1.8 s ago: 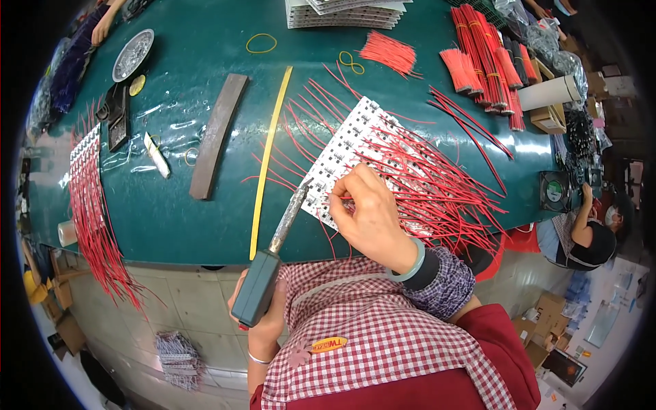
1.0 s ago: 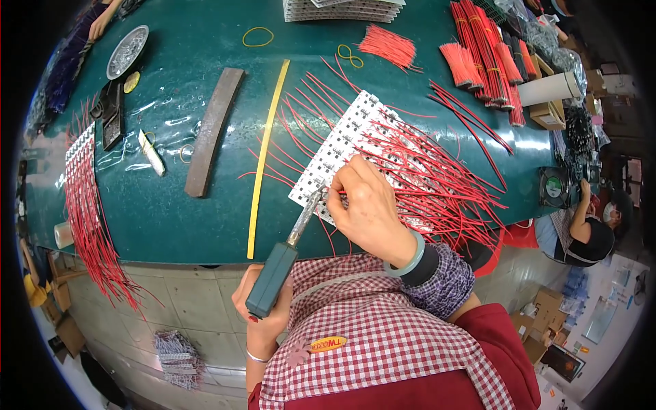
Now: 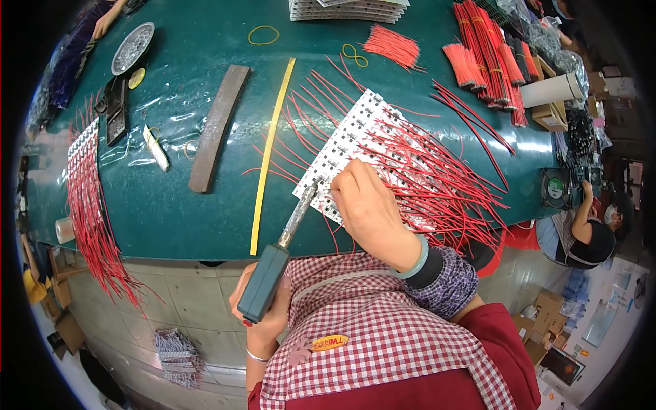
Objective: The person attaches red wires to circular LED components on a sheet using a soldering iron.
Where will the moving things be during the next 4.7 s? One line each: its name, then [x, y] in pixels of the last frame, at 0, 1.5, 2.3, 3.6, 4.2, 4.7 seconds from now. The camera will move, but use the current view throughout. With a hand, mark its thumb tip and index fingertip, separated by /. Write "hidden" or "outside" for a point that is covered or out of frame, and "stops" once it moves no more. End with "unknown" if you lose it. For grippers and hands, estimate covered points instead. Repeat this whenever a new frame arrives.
teal soldering gun: [273, 260] [261, 265] [264, 264] [278, 268] [267, 274] hidden
left hand: [283, 279]/[275, 269] [275, 281]/[261, 264] [275, 280]/[260, 265] [281, 284]/[275, 280] [277, 290]/[269, 281] unknown
right hand: [343, 193]/[341, 187] [363, 179]/[364, 172] [377, 178]/[382, 175] [330, 201]/[335, 196] [331, 204]/[329, 195] [332, 208]/[330, 196]

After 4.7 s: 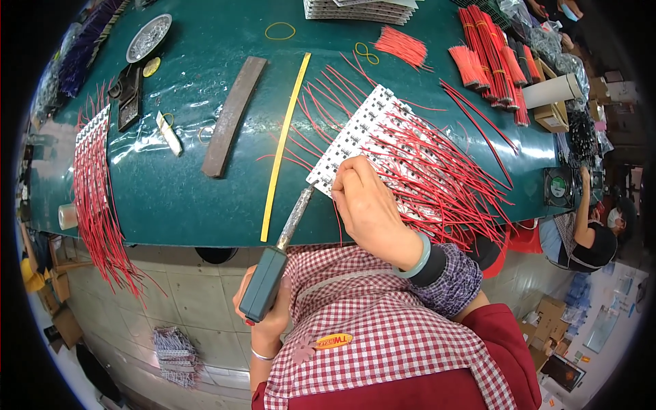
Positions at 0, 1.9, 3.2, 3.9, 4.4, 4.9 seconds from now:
teal soldering gun: hidden [288, 261] [140, 214] [121, 165] [137, 154] [136, 152]
LED sheet with red wires attached: [387, 160] [387, 160] [393, 174] [397, 170] [466, 94] [230, 33]
right hand: [343, 198]/[342, 185] [339, 186]/[343, 181] [414, 137]/[419, 111] [417, 136]/[414, 119] [505, 62]/[493, 34] outside

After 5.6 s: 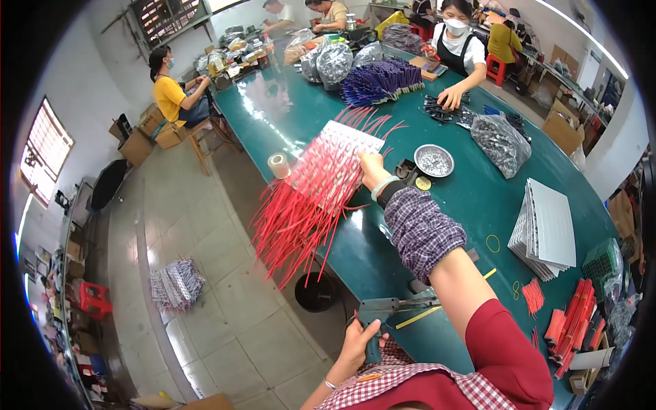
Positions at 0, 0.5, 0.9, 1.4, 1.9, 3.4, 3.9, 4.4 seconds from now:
teal soldering gun: [383, 311] [332, 275] [316, 284] [343, 234] [346, 213] [369, 215] stops
black soldering stand: [407, 171] [407, 171] [387, 191] [408, 191] [415, 187] stops
long yellow strip: [425, 313] [425, 313] [425, 313] [425, 313] [425, 313] [474, 280] [465, 277] [460, 276]
left hand: [379, 321]/[381, 316] [332, 281]/[335, 277] [315, 293]/[315, 288] [344, 237]/[345, 236] [352, 215]/[347, 225] [418, 287]/[416, 286] stops
right hand: [353, 148]/[354, 147] [402, 143]/[399, 126] [386, 183]/[386, 176] [415, 177]/[416, 165] [528, 262]/[541, 236] [545, 347]/[542, 335] [549, 339]/[546, 327] [548, 339]/[544, 327]

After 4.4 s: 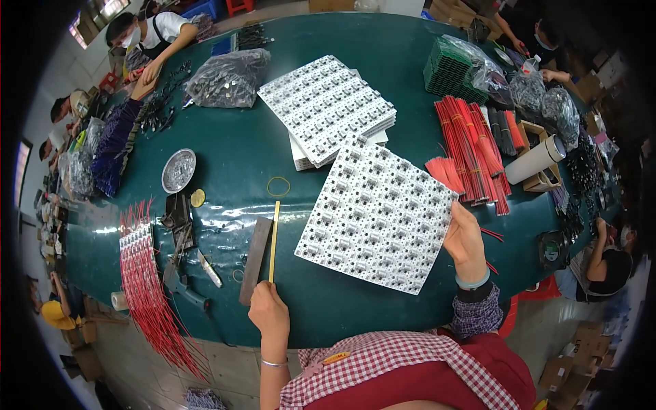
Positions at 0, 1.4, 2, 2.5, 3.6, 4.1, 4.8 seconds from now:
white LED sheet: [377, 216] [332, 120] [326, 122] [312, 119] [314, 107] [300, 207] [348, 277]
left hand: [272, 285]/[269, 285] [273, 137]/[272, 138] [287, 103]/[289, 106] [283, 81]/[287, 85] [272, 126]/[251, 114] [242, 246]/[212, 211] [271, 288]/[263, 289]
right hand: [454, 201]/[438, 192] [385, 118]/[389, 116] [386, 116]/[385, 114] [352, 167]/[350, 151] [367, 134]/[368, 121] [439, 197]/[442, 190] [379, 179]/[380, 176]

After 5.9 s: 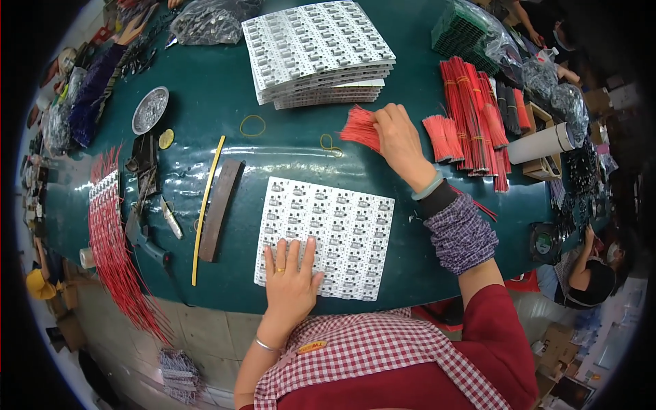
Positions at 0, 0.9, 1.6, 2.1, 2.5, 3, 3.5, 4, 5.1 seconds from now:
teal soldering gun: [136, 230] [136, 230] [136, 230] [136, 230] [136, 230] [135, 226] [136, 222] [122, 264] [327, 267]
dark metal bar: [220, 210] [221, 204] [251, 217] [247, 215] [244, 220] stops
white LED sheet: [325, 237] [296, 232] stops
small bunch of short red wires: hidden [381, 136] [373, 146] [367, 165] [367, 183] [369, 169] [374, 163] hidden [368, 221]
left hand: [316, 272]/[311, 240] [220, 219]/[205, 196] [251, 236]/[241, 214] [247, 233]/[234, 210] [161, 254]/[148, 247] [141, 248]/[131, 246] [150, 227]/[139, 239] [146, 269]/[139, 264] [327, 290]/[320, 283]
right hand: [380, 125]/[377, 118] [386, 131]/[385, 126] [382, 146]/[379, 141] [379, 165]/[375, 161] [379, 187]/[375, 180] [382, 175]/[381, 169] [392, 170]/[386, 164] [393, 189]/[393, 186] [379, 228]/[374, 219]

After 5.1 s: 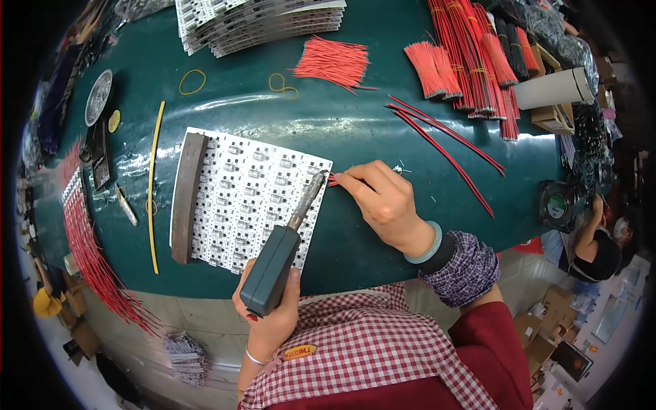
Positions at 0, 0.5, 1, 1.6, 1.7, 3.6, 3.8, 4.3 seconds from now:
teal soldering gun: [281, 246] [286, 242] [280, 244] [279, 249] [279, 249] [280, 262] [275, 269] [271, 274]
small bunch of short red wires: [336, 179] [336, 179] [337, 179] [335, 181] [335, 181] [330, 194] [331, 194] [330, 202]
left hand: [293, 270]/[283, 262] [294, 267]/[285, 263] [291, 269]/[281, 262] [291, 274]/[281, 267] [291, 274]/[281, 267] [289, 285]/[282, 278] [288, 288]/[278, 279] [285, 292]/[273, 282]
right hand: [353, 187]/[343, 176] [352, 186]/[343, 177] [353, 187]/[344, 176] [352, 191]/[342, 177] [352, 191]/[341, 178] [346, 202]/[338, 191] [345, 202]/[338, 191] [346, 210]/[339, 197]

